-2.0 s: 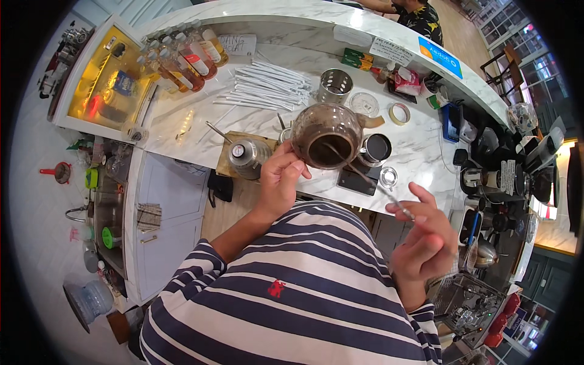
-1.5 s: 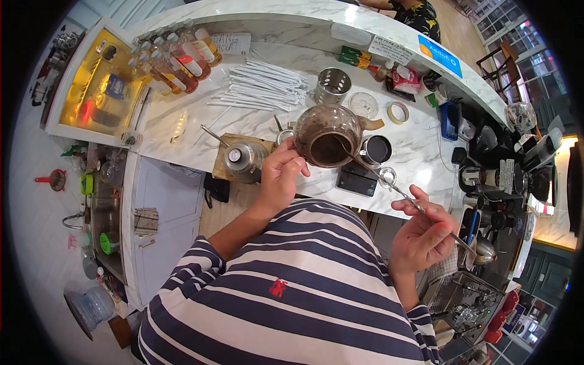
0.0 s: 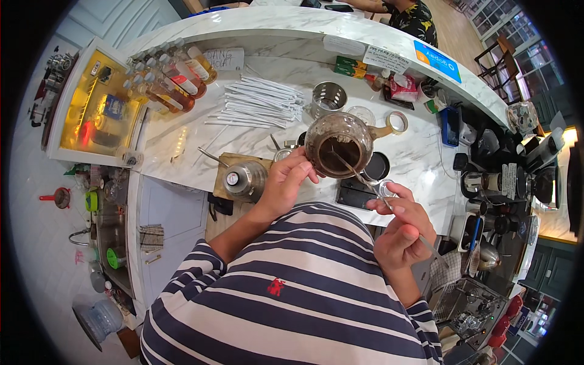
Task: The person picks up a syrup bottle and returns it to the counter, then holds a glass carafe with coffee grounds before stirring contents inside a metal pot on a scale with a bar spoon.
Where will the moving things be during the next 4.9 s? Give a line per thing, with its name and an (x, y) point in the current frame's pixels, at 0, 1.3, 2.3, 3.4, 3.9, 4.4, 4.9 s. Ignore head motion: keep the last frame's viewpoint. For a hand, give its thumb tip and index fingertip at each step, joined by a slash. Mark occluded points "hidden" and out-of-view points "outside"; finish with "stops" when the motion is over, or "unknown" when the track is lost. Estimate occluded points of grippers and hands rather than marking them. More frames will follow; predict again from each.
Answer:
glass carafe with coffee grounds: (339, 144) (326, 161) (325, 170) (327, 160) stops
long twisted metal bar spoon: (383, 200) (412, 209) (421, 201) (420, 198) (409, 198) stops
left hand: (304, 163)/(310, 180) (306, 171)/(312, 183) (310, 175)/(313, 186) (315, 188)/(307, 181) (345, 183)/(342, 168) (356, 172)/(351, 169) (352, 170)/(347, 175)
right hand: (412, 238)/(394, 202) (461, 245)/(446, 231) (455, 230)/(442, 218) (451, 227)/(439, 216) (436, 222)/(426, 213) (432, 215)/(421, 208) unknown

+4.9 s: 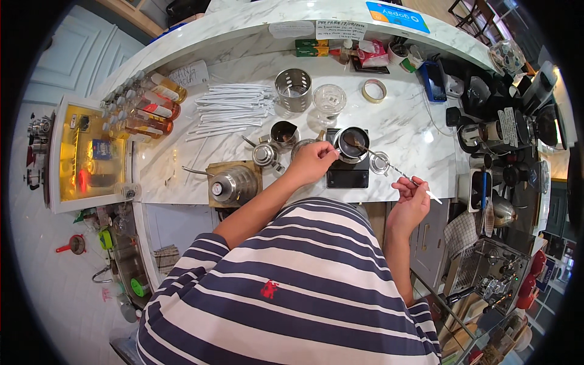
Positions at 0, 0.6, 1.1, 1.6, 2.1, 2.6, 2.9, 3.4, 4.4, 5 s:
long twisted metal bar spoon: (395, 167) (394, 168) (394, 169) (394, 170) (393, 169) (396, 167) (399, 168) (399, 171) (408, 169) (405, 167)

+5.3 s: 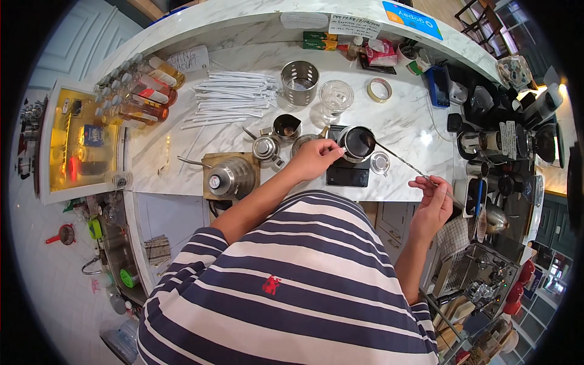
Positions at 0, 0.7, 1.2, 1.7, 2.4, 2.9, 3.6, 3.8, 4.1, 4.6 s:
right hand: (443, 183)/(430, 175) (421, 189)/(410, 178) (432, 190)/(422, 179) (433, 185)/(423, 176) (436, 179)/(425, 171) (439, 179)/(427, 172) (436, 179)/(425, 171) (437, 180)/(426, 174) stops

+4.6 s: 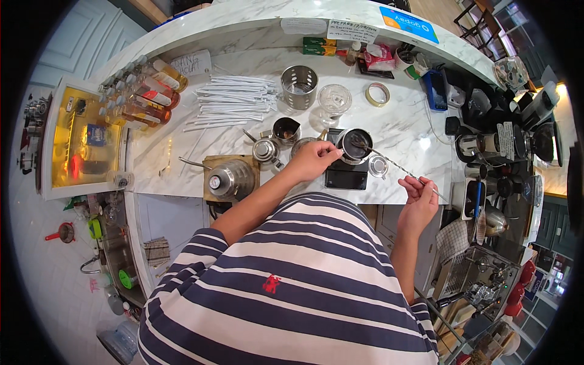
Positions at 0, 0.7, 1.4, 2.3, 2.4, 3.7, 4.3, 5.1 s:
long twisted metal bar spoon: (401, 169) (400, 168) (403, 165) (401, 166) (401, 167) (388, 175) (391, 171) (397, 170)
right hand: (430, 181)/(420, 176) (430, 179)/(420, 176) (433, 175)/(421, 171) (430, 176)/(420, 172) (429, 176)/(419, 171) (402, 188)/(394, 180) (405, 185)/(397, 176) (412, 181)/(404, 176)

